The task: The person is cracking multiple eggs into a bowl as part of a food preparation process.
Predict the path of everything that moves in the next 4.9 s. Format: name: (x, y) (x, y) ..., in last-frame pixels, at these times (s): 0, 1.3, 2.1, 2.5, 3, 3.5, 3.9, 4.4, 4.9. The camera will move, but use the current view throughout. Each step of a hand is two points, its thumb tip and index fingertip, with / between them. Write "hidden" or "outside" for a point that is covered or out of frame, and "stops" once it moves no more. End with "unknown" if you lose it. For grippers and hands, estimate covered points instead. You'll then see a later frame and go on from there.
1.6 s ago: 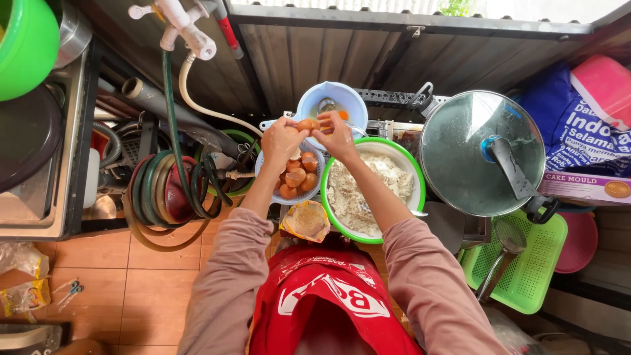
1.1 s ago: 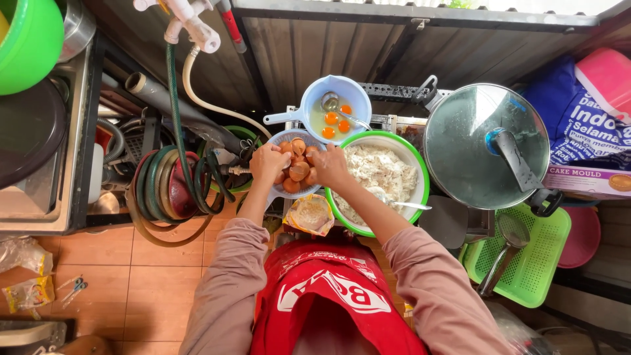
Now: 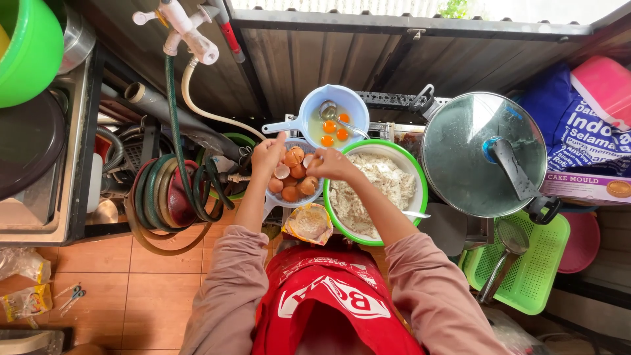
brown egg: (315, 163) (324, 116) (327, 118) (327, 120) (325, 124) (325, 124) (325, 125) (324, 124) (323, 116)
left hand: (286, 133)/(286, 144) (310, 111)/(319, 120) (331, 124)/(324, 117) (328, 127)/(319, 121) (325, 131)/(316, 126) (323, 130)/(314, 127) (323, 131)/(314, 128) (322, 132)/(315, 128) (316, 127)/(315, 120)
right hand: (303, 175)/(313, 166) (316, 123)/(320, 102) (329, 120)/(331, 111) (327, 128)/(328, 111) (328, 131)/(324, 116) (329, 131)/(324, 117) (328, 133)/(323, 119) (332, 131)/(323, 117) (336, 123)/(325, 111)

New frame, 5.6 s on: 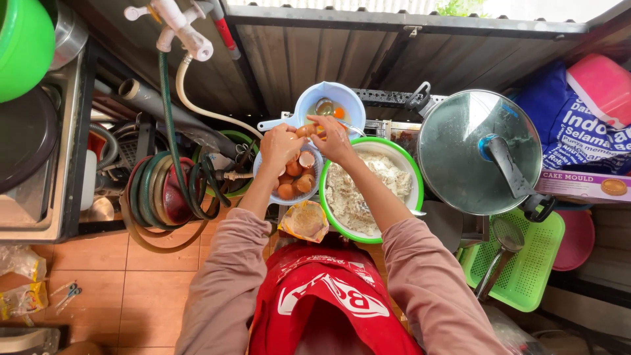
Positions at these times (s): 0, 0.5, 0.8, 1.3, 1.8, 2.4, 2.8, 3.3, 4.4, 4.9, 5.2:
brown egg: (310, 129) (298, 161) (300, 161) stops
brown egg: hidden hidden hidden (284, 190) (282, 185) (310, 122) (323, 108) (338, 117) (317, 120) stops
left hand: (306, 138)/(295, 133) (285, 166)/(281, 164) (278, 170)/(273, 167) (268, 165)/(263, 166) (270, 154)/(265, 162) (296, 125)/(303, 128) (303, 117)/(309, 119) (304, 114)/(307, 111) (318, 128)/(313, 120) (319, 126)/(313, 116) (320, 125)/(314, 114)
right hand: (313, 135)/(307, 114) (304, 160)/(303, 149) (286, 176)/(286, 169) (282, 196)/(281, 183) (280, 195)/(281, 180) (309, 134)/(308, 108) (317, 117)/(325, 93) (326, 104)/(330, 113) (318, 126)/(316, 116) (316, 124)/(317, 112) (318, 124)/(317, 110)

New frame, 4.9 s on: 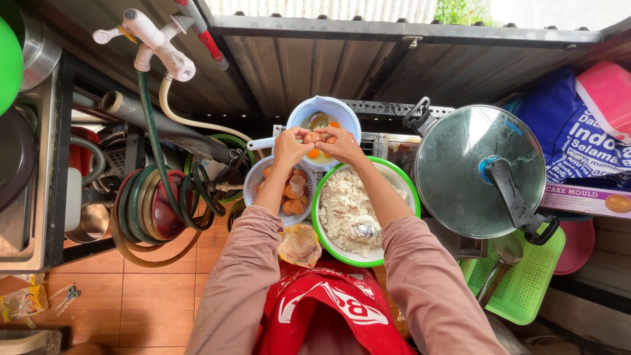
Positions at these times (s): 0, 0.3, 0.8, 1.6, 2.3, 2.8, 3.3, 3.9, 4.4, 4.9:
brown egg: (314, 137) (317, 136) (318, 136) (318, 128) (289, 173) (296, 185) stops
brown egg: hidden hidden hidden hidden hidden hidden (317, 172) (306, 154) (310, 143) (315, 135)
brown egg: hidden hidden hidden hidden hidden hidden hidden (277, 166) (294, 154) (300, 150)
left hand: (316, 146)/(310, 134) (317, 143)/(310, 131) (314, 142)/(310, 131) (311, 135)/(314, 125) (289, 184)/(282, 169) (270, 215)/(258, 201) (268, 206)/(262, 196) (269, 152)/(280, 158) (289, 137)/(295, 145) (294, 135)/(297, 143)
right hand: (312, 145)/(314, 130) (314, 143)/(314, 128) (316, 142)/(313, 128) (325, 134)/(318, 119) (290, 182)/(288, 166) (287, 189)/(287, 175) (307, 164)/(309, 161) (300, 157)/(304, 136) (301, 148)/(307, 125) (308, 137)/(313, 118)

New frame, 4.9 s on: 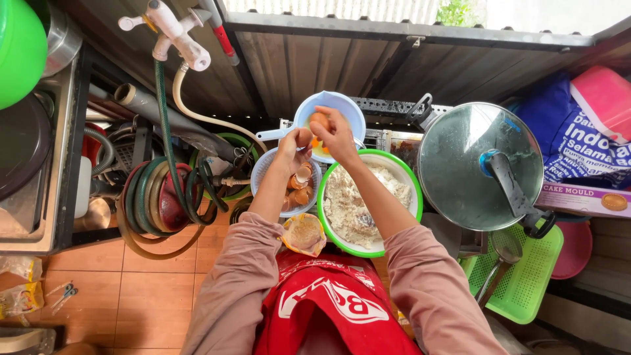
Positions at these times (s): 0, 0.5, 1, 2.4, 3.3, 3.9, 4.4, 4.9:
brown egg: (318, 122) (323, 134) (319, 130) (319, 132) (320, 133) (320, 127) (319, 127) (304, 155)
left hand: (298, 126)/(301, 134) (323, 142)/(317, 127) (322, 134)/(313, 129) (321, 139)/(312, 132) (318, 139)/(311, 134) (316, 137)/(311, 127) (316, 136)/(312, 128) (303, 159)/(297, 154)
right hand: (312, 123)/(317, 106) (321, 123)/(328, 126) (319, 136)/(321, 119) (323, 139)/(321, 122) (327, 140)/(321, 125) (332, 131)/(323, 118) (334, 131)/(323, 117) (314, 160)/(304, 144)

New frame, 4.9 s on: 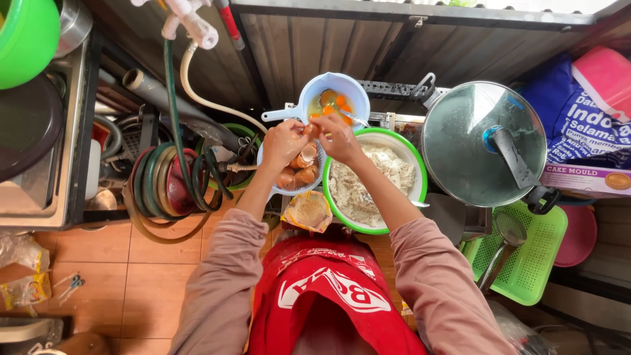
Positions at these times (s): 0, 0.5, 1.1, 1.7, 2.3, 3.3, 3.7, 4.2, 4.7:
brown egg: (312, 129) (289, 168) (278, 164) hidden hidden hidden hidden hidden hidden
brown egg: hidden hidden hidden hidden (284, 143) (314, 118) (325, 107) (331, 113) (326, 110)
left hand: (311, 133)/(304, 129) (278, 173)/(276, 169) (264, 164)/(258, 165) (259, 168)/(257, 167) (258, 161)/(255, 165) (298, 118)/(309, 122) (298, 111)/(308, 120) (318, 113)/(312, 110) (327, 116)/(320, 110)
right hand: (321, 135)/(311, 119) (296, 163)/(287, 151) (282, 149)/(279, 148) (273, 154)/(280, 138) (274, 151)/(274, 134) (306, 126)/(311, 102) (318, 116)/(328, 92) (334, 106)/(333, 106) (328, 116)/(329, 102)

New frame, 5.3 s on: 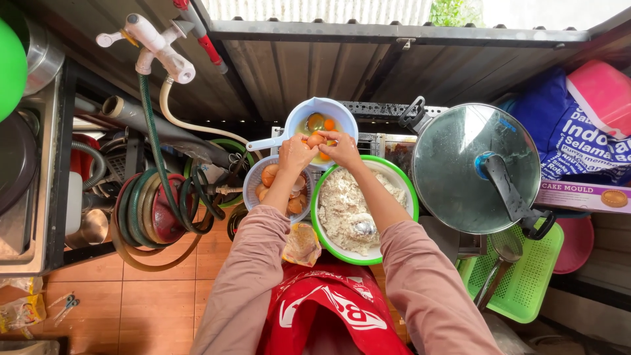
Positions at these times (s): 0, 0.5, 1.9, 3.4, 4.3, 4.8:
brown egg: (315, 139) (315, 139) (315, 140) (277, 176) hidden hidden
left hand: (318, 147)/(308, 141) (315, 145)/(307, 140) (313, 147)/(306, 142) (277, 183)/(271, 175) (255, 194)/(250, 184) (254, 195)/(250, 185)
right hand: (317, 147)/(317, 129) (318, 146)/(316, 129) (326, 147)/(317, 131) (281, 186)/(278, 166) (274, 183)/(281, 166) (279, 174)/(285, 165)

